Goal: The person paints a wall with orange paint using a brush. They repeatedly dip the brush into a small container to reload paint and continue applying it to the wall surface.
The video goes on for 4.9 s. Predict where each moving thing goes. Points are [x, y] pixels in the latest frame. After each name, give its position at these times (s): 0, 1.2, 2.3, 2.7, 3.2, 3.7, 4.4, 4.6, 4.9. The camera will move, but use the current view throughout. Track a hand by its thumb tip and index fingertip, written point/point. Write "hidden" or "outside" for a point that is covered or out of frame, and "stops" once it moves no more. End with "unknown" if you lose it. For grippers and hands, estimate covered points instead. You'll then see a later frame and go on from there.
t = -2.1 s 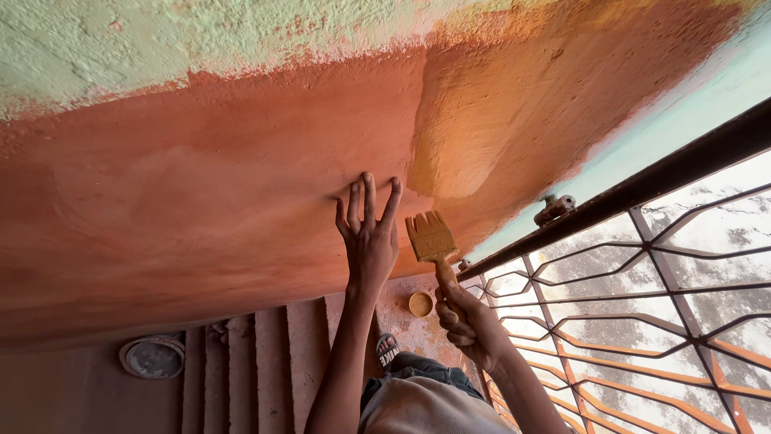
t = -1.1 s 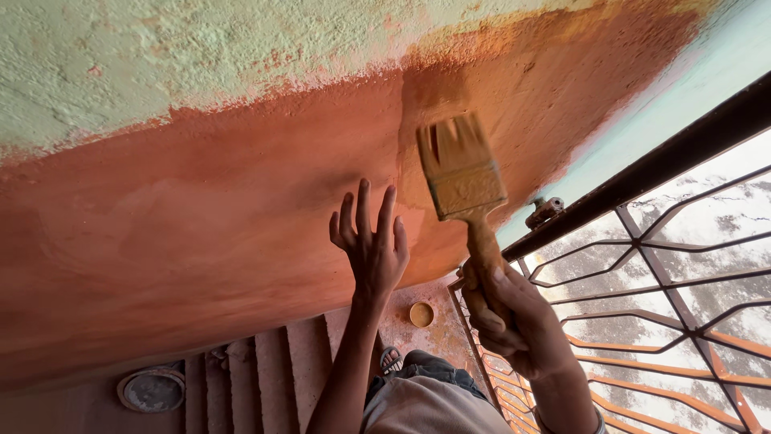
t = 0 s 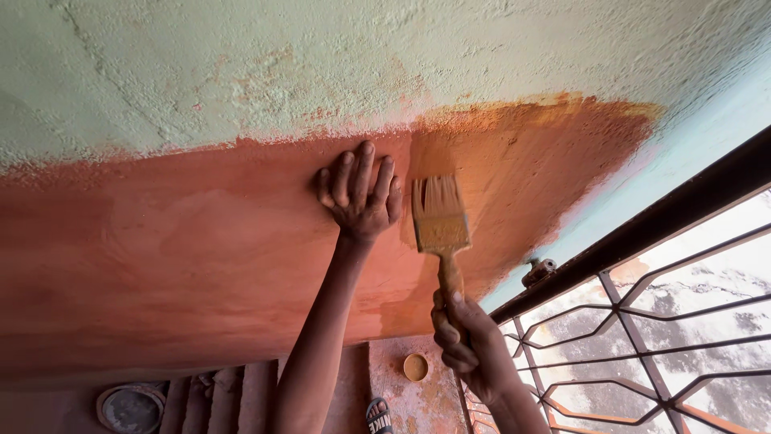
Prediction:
wide paintbrush coated in orange paint: [446, 253] [446, 268] [480, 208] [424, 308] [455, 237] [465, 254] [448, 273] [466, 239] [431, 305]
left hand: [394, 180]/[389, 158] [388, 162]/[380, 133] [388, 164]/[379, 136] [389, 163]/[381, 134] [390, 171]/[380, 141] [391, 171]/[381, 141] [388, 201]/[384, 176] stops
right hand: [459, 292]/[443, 308] [459, 295]/[445, 308] [497, 273]/[469, 279] [430, 329]/[423, 339] [473, 281]/[454, 290] [477, 298]/[459, 303] [458, 306]/[444, 317] [479, 294]/[454, 298] [437, 329]/[429, 338]

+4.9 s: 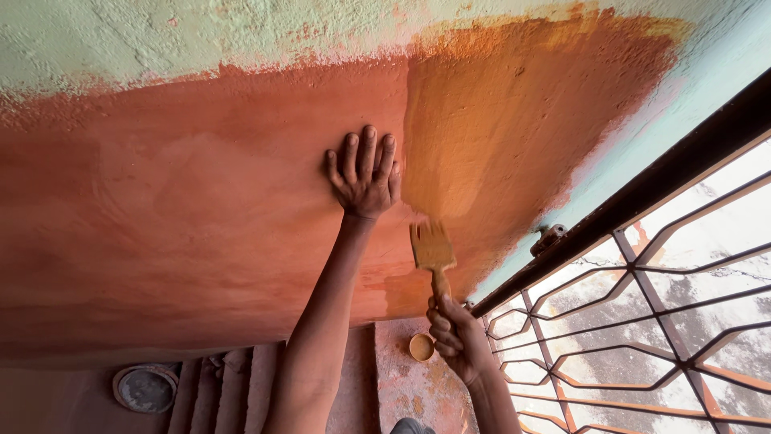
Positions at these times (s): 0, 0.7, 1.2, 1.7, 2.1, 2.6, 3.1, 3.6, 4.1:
wide paintbrush coated in orange paint: [437, 270] [435, 227] [455, 194] [430, 269] [450, 229] [441, 229] [424, 270] [434, 252] [470, 232]
right hand: [444, 293]/[435, 302] [445, 262]/[429, 270] [474, 242]/[451, 251] [435, 288]/[427, 300] [460, 271]/[443, 275] [453, 269]/[436, 276] [431, 289]/[421, 298] [439, 282]/[429, 287] [478, 274]/[457, 278]

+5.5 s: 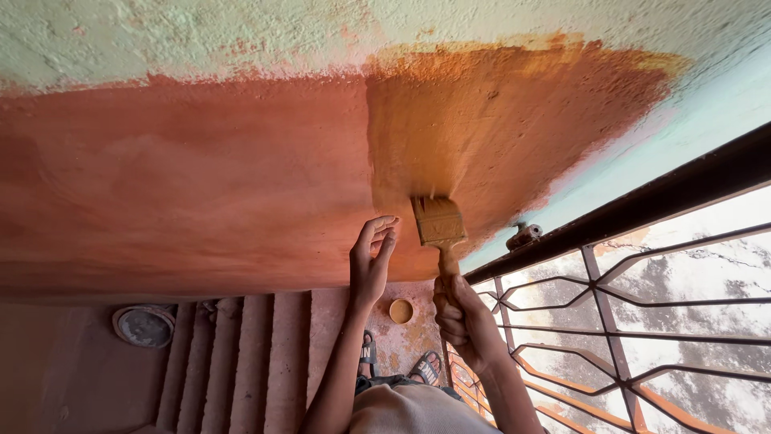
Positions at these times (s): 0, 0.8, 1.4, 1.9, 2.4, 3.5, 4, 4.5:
wide paintbrush coated in orange paint: [445, 247] [461, 249] [437, 267] [444, 258] [457, 251] [433, 271] [464, 260] [437, 262]
right hand: [459, 276]/[445, 295] [474, 287]/[452, 294] [444, 287]/[432, 300] [451, 283]/[438, 297] [475, 286]/[448, 297] [441, 292]/[432, 306] [478, 293]/[450, 300] [444, 284]/[436, 300]

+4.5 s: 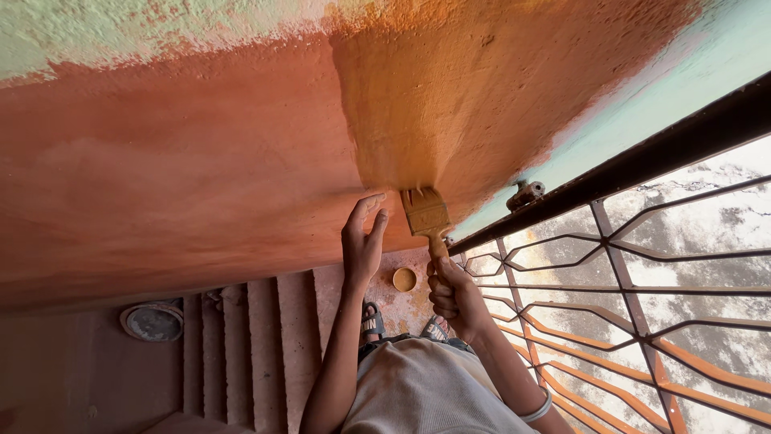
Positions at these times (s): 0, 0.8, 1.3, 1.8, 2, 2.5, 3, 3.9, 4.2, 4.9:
wide paintbrush coated in orange paint: [434, 235] [434, 226] [433, 242] [452, 214] [431, 239] [474, 215] [433, 231] [467, 222] [440, 239] [450, 221]
right hand: [443, 257]/[436, 274] [447, 255]/[439, 271] [441, 264]/[433, 276] [467, 253]/[444, 264] [440, 261]/[431, 276] [492, 258]/[463, 269] [448, 255]/[437, 270] [485, 265]/[462, 279] [450, 265]/[440, 281] [460, 256]/[453, 274]

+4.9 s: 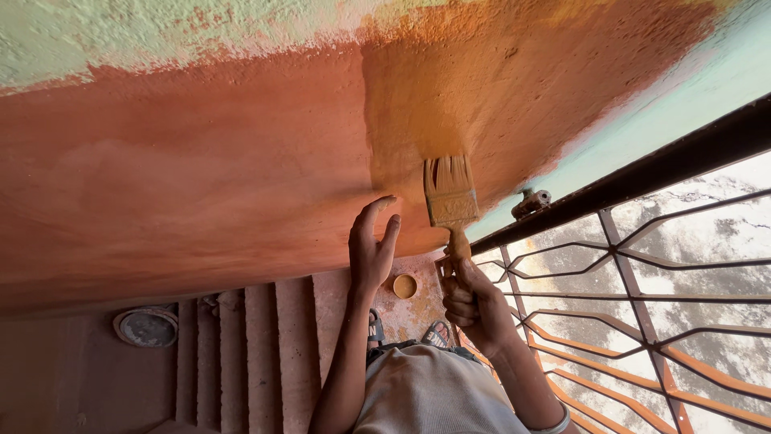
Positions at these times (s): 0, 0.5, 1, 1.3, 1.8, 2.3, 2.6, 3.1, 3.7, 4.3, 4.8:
wide paintbrush coated in orange paint: [457, 227] [458, 226] [411, 254] [451, 214] [417, 247] [418, 166] [395, 256] [418, 144] [420, 203] [416, 252] [454, 203]
left hand: [397, 216]/[392, 200] [384, 212]/[381, 196] [365, 206]/[359, 186] [355, 163]/[354, 142] [369, 148]/[368, 128] [358, 135]/[357, 112] [356, 124]/[356, 101] [353, 125]/[350, 101] [351, 126]/[350, 102] [352, 128]/[351, 105] [348, 133]/[342, 102]
right hand: [467, 261]/[460, 278] [478, 273]/[451, 283] [419, 272]/[415, 284] [466, 269]/[442, 276] [424, 268]/[418, 281] [437, 216]/[410, 237] [402, 272]/[395, 287] [434, 219]/[407, 228] [435, 248]/[416, 257] [423, 270]/[414, 278] [462, 245]/[445, 253]

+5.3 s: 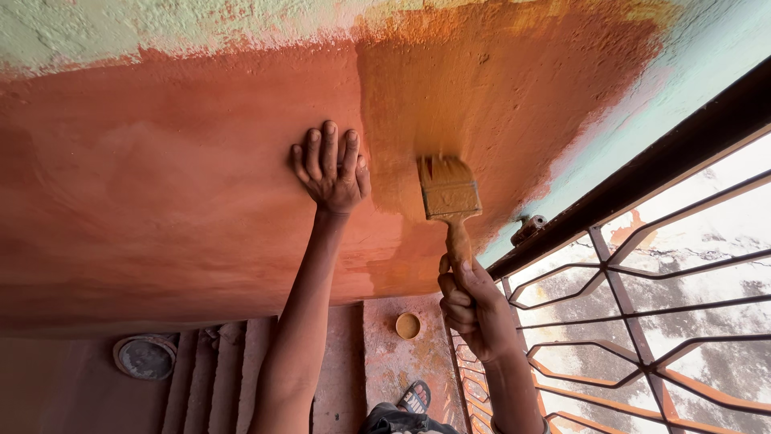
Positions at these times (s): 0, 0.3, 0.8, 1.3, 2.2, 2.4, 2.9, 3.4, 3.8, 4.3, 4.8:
wide paintbrush coated in orange paint: [454, 221] [440, 249] [458, 215] [424, 263] [413, 243] [439, 203] [410, 255] [406, 247] [427, 222] [411, 265] [413, 185]
left hand: [359, 159]/[351, 132] [365, 165]/[357, 139] [367, 171]/[360, 144] stops
right hand: [466, 268]/[449, 274] [445, 278]/[435, 286] [468, 263]/[446, 269] [430, 284]/[424, 294] [423, 270]/[410, 281] [449, 251]/[420, 258] [416, 274]/[406, 288] [414, 272]/[406, 285] [438, 271]/[424, 277] [414, 283]/[408, 292] [424, 235]/[408, 242]

